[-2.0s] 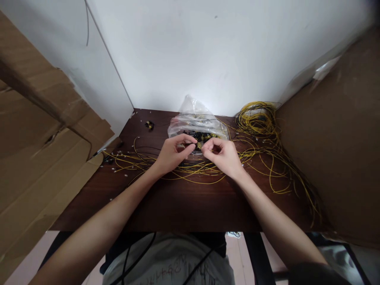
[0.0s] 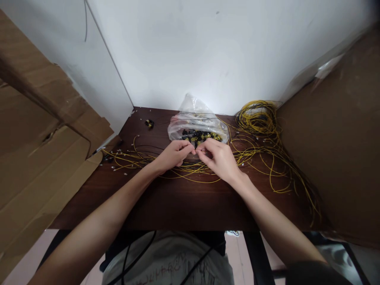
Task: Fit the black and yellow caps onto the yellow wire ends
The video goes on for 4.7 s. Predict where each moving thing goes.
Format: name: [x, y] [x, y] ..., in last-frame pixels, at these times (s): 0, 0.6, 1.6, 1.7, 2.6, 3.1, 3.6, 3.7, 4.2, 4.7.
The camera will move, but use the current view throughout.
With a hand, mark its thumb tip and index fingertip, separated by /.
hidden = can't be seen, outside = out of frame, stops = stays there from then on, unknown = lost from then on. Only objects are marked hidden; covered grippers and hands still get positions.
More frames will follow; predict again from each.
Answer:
thin wire with metal terminal: [194, 150] [195, 148] [195, 146] [195, 146] [195, 147] [196, 146] [196, 146] [196, 146] [196, 146] [189, 137]
left hand: [195, 148]/[193, 155] [195, 148]/[193, 154] [194, 144]/[195, 151] [194, 144]/[195, 150] [195, 146]/[195, 151] [195, 147]/[197, 148] [195, 147]/[197, 148] [195, 147]/[197, 148] [196, 147]/[197, 149] [186, 141]/[189, 138]

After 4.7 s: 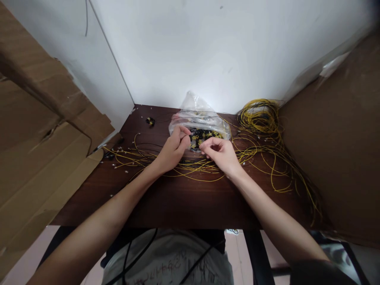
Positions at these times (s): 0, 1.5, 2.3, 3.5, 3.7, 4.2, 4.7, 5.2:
thin wire with metal terminal: [190, 135] [198, 142] [197, 140] [196, 143] [197, 145] [198, 144] [198, 145] [198, 148]
left hand: [188, 139]/[190, 136] [199, 144]/[198, 142] [198, 141]/[195, 145] [195, 146]/[198, 143] [195, 147]/[201, 145] [198, 148]/[200, 144] [197, 147]/[201, 145] [198, 150]/[203, 149]

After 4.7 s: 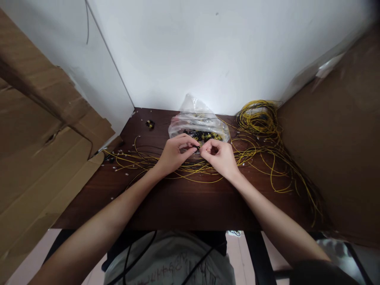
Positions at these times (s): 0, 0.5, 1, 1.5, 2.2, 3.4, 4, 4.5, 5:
thin wire with metal terminal: [197, 147] [198, 150] [197, 148] [197, 150] [195, 144] [196, 145] [196, 142] [194, 143] [191, 142]
left hand: [196, 149]/[201, 147] [197, 151]/[203, 151] [197, 150]/[199, 147] [199, 152]/[201, 150] [195, 146]/[197, 143] [197, 147]/[198, 144] [197, 145]/[197, 143] [197, 146]/[197, 144] [193, 144]/[194, 140]
right hand: [202, 151]/[202, 154] [203, 152]/[203, 155] [198, 149]/[201, 144] [197, 151]/[203, 149] [200, 148]/[201, 148] [200, 148]/[199, 149] [205, 147]/[202, 147] [204, 148]/[200, 151] [198, 147]/[196, 149]

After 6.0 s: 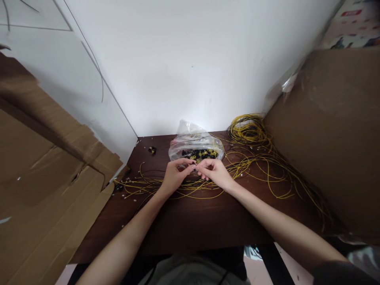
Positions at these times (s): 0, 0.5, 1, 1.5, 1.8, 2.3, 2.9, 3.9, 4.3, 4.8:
left hand: [197, 166]/[196, 164] [197, 167]/[199, 166] [198, 169]/[200, 168] [198, 168]/[200, 168] [199, 168]/[199, 171] stops
right hand: [195, 168]/[197, 172] [199, 164]/[198, 162] [201, 165]/[200, 167] [201, 160]/[201, 162] [200, 163]/[199, 162] [200, 164]/[199, 163] [200, 164]/[200, 164] [202, 160]/[198, 162] [201, 163]/[198, 163] [200, 163]/[198, 164]

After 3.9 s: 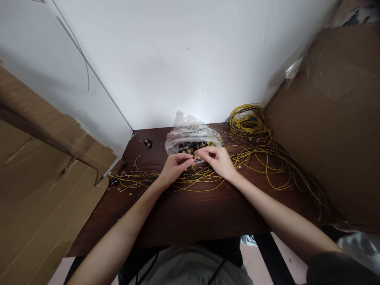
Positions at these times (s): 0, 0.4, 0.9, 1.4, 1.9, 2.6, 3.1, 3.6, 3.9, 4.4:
left hand: [196, 160]/[197, 162] [196, 161]/[197, 164] [196, 161]/[197, 164] [196, 161]/[197, 164] [197, 161]/[198, 163] [193, 157]/[189, 158] [192, 156]/[190, 157] [192, 157]/[190, 156] [190, 156]/[187, 156] [192, 158]/[190, 160]
right hand: [198, 153]/[195, 155] [198, 155]/[194, 156] [197, 156]/[195, 156] [196, 156]/[197, 158] [197, 153]/[198, 155] [195, 159]/[194, 159] [199, 158]/[197, 160] [199, 159]/[196, 162] [197, 160]/[194, 160] [194, 161]/[192, 157]

